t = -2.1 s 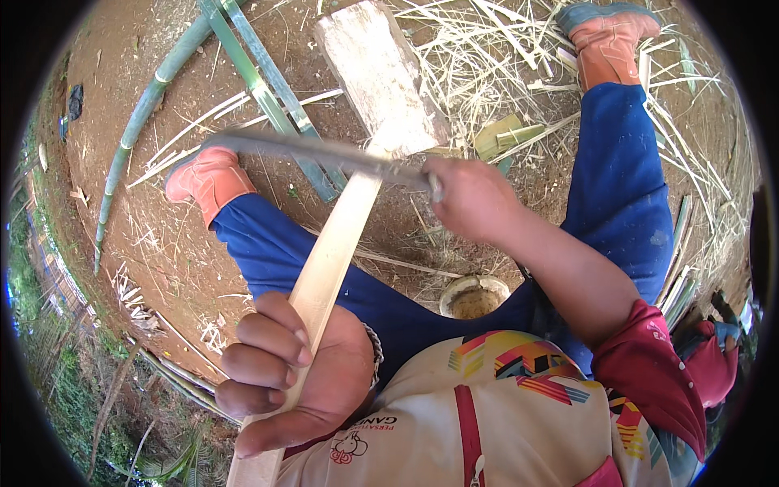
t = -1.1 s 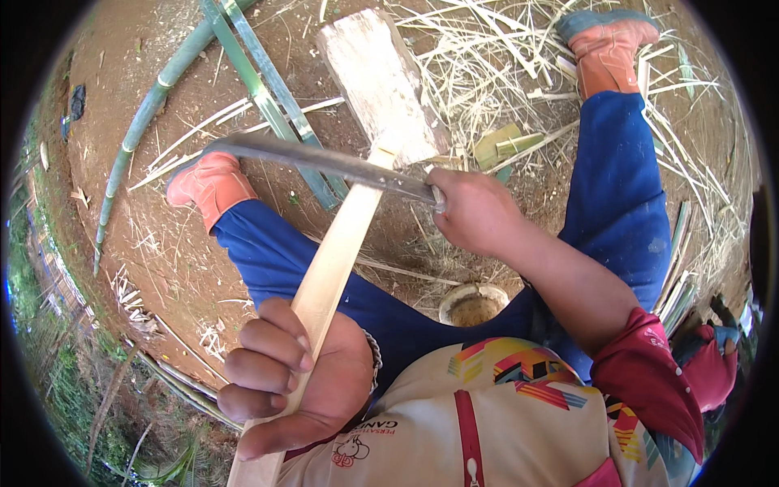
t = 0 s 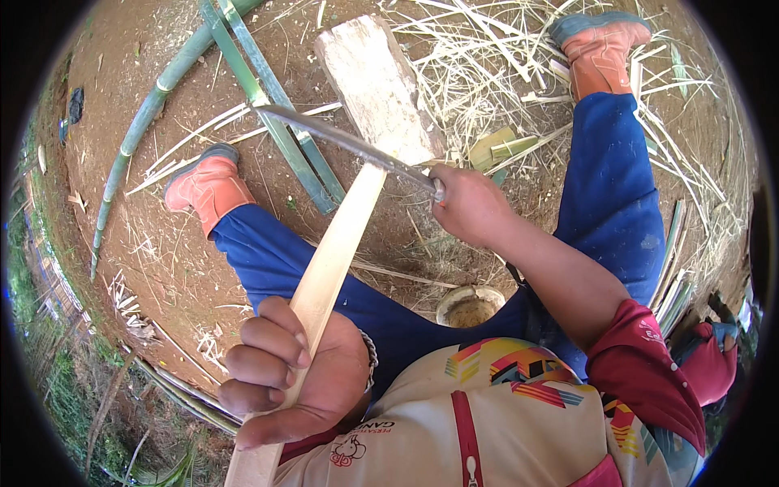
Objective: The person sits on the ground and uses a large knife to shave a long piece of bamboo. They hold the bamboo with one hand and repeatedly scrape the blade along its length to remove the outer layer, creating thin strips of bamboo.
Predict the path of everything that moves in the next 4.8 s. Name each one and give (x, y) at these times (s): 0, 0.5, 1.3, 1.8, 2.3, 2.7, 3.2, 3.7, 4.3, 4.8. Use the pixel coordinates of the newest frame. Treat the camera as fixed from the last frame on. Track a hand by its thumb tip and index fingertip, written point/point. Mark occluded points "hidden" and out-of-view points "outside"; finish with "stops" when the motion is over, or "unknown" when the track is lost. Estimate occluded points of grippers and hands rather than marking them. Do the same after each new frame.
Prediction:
large knife with orange handle: (377, 158) (385, 155) (411, 149) (425, 143) (482, 219) (552, 407) (482, 285) (460, 258) (454, 242) (469, 235)
split bamboo slat with green back: (320, 286) (321, 283) (307, 300) (243, 367) (212, 424) (215, 473) (260, 213) (250, 109) (263, 85) (272, 92)
left hand: (243, 446)/(276, 401) (242, 445)/(274, 397) (224, 431)/(271, 389) (183, 437)/(226, 417) outside unknown
right hand: (444, 205)/(441, 186) (448, 200)/(443, 182) (468, 192)/(466, 181) (454, 185)/(460, 178) (460, 271)/(459, 260) (494, 430)/(496, 406) (457, 309)/(458, 303) (444, 278)/(446, 281) (445, 273)/(448, 278) (458, 265)/(459, 267)

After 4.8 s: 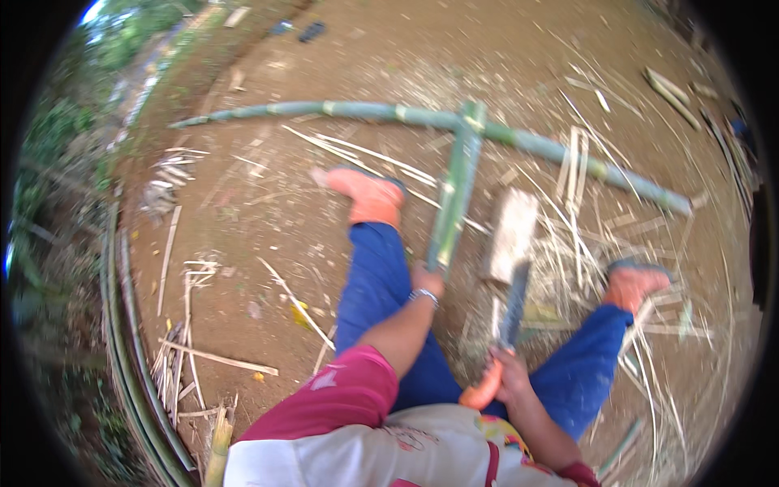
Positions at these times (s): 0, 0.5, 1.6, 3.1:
large knife with orange handle: (510, 331) (517, 348) (503, 359) (497, 350)
left hand: (441, 269)/(427, 265) (468, 309)/(463, 305) (492, 399)/(498, 365) (483, 390)/(476, 381)
right hand: (493, 347)/(491, 350) (505, 345)/(505, 346) (499, 345)/(501, 342) (485, 361)/(503, 341)

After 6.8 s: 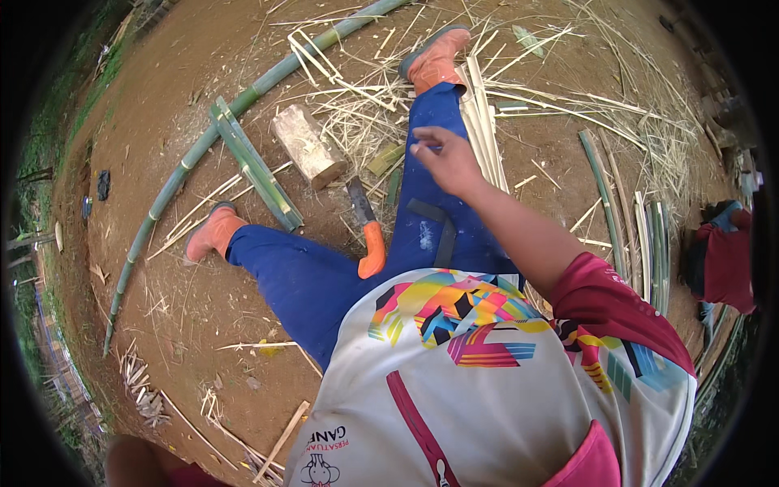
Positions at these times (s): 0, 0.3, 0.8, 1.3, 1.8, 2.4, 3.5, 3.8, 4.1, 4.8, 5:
pale split bamboo slat: hidden hidden (490, 136) (495, 143) (527, 159) (268, 220) (475, 124) (432, 143) (484, 138) (422, 142) (425, 142)
right hand: (413, 155)/(417, 138) (505, 173)/(512, 170) (502, 207)/(502, 210) (508, 228)/(521, 221) (538, 229)/(546, 224) (408, 202)/(392, 178) (529, 152)/(517, 135) (500, 167)/(485, 150) (527, 159)/(513, 143) (481, 149)/(467, 138) (498, 146)/(485, 137)

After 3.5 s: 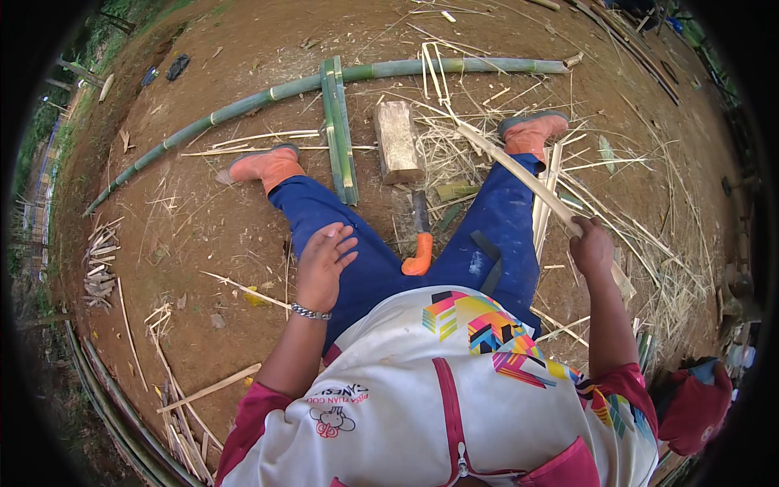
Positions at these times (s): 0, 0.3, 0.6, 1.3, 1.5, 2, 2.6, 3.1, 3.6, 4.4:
pale split bamboo slat: (548, 197) (512, 195) (550, 211) (499, 191) (500, 192) (441, 138) (250, 222) (250, 235) (260, 221) (314, 138)
right hand: (578, 238)/(574, 221) (554, 238)/(548, 220) (573, 243)/(569, 226) (542, 219)/(534, 205) (554, 223)/(548, 212) (550, 220)/(546, 192) (445, 220)/(438, 195) (448, 237)/(443, 213) (450, 249)/(445, 225) (486, 221)/(486, 200)

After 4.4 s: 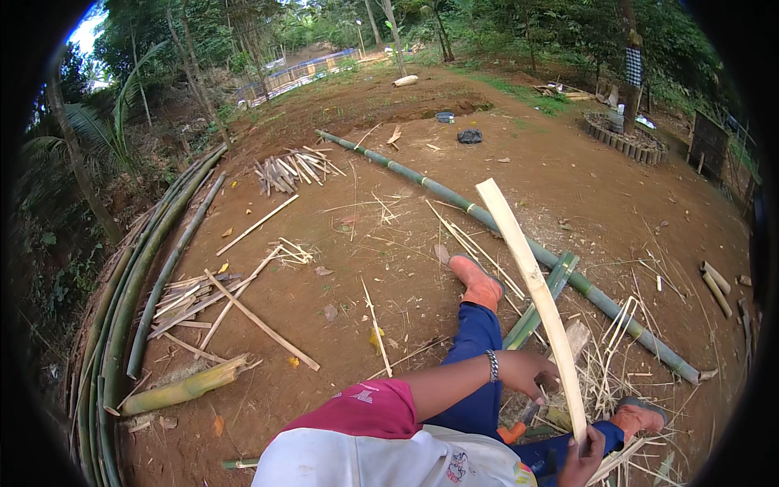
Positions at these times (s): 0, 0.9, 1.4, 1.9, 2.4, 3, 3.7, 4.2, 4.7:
large knife with orange handle: (523, 420) (523, 418) (521, 416) (524, 418) (535, 419) (571, 416) (574, 376) (537, 356) (530, 349)
pale split bamboo slat: (548, 312) (398, 263) (360, 264) (377, 271) (427, 269) (492, 293) (557, 325) (562, 351) (561, 351)
left hand: (541, 402)/(560, 379) (358, 258)/(409, 255) (295, 280)/(362, 263) (297, 291)/(363, 274) (306, 268)/(364, 253) (463, 274)/(493, 288) (547, 322)/(555, 327) (549, 360)/(549, 359) (557, 358)/(552, 356)
right hand: (577, 440)/(588, 428) (522, 425)/(533, 420) (506, 426)/(518, 419) (510, 426)/(509, 426) (527, 426)/(529, 423) (554, 433)/(561, 428) (550, 407)/(558, 409) (547, 398)/(555, 387) (549, 395)/(556, 388)

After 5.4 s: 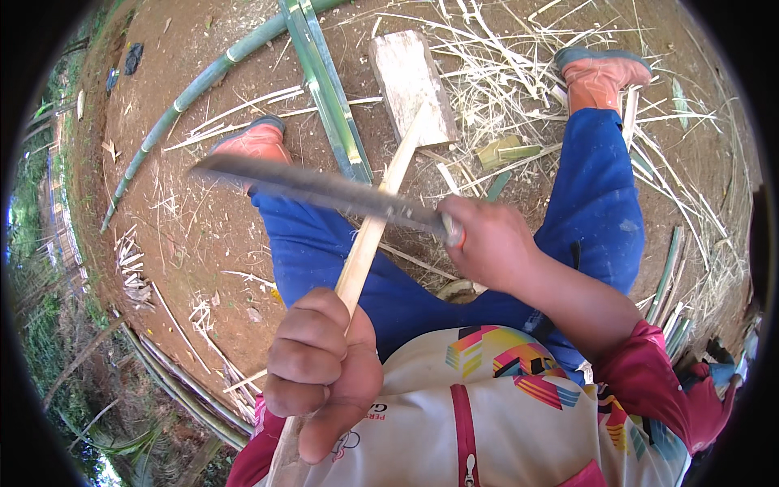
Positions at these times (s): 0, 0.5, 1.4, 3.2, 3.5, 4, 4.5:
large knife with orange handle: (359, 198) (372, 163) (381, 161) (442, 122) (408, 141) (393, 165) (379, 177)
pale split bamboo slat: (347, 290) (342, 267) (344, 227) (349, 224) (347, 232) (354, 232) (355, 230)
left hand: (313, 463)/(324, 390) (284, 459)/(307, 390) (239, 450)/(272, 387) (248, 452)/(278, 391) (271, 460)/(290, 392) (290, 470)/(300, 392) (289, 468)/(304, 396)
right hand: (450, 237)/(446, 221) (451, 205)/(449, 191) (463, 184)/(458, 171) (482, 164)/(479, 149) (467, 181)/(463, 167) (462, 210)/(461, 195) (456, 217)/(454, 201)

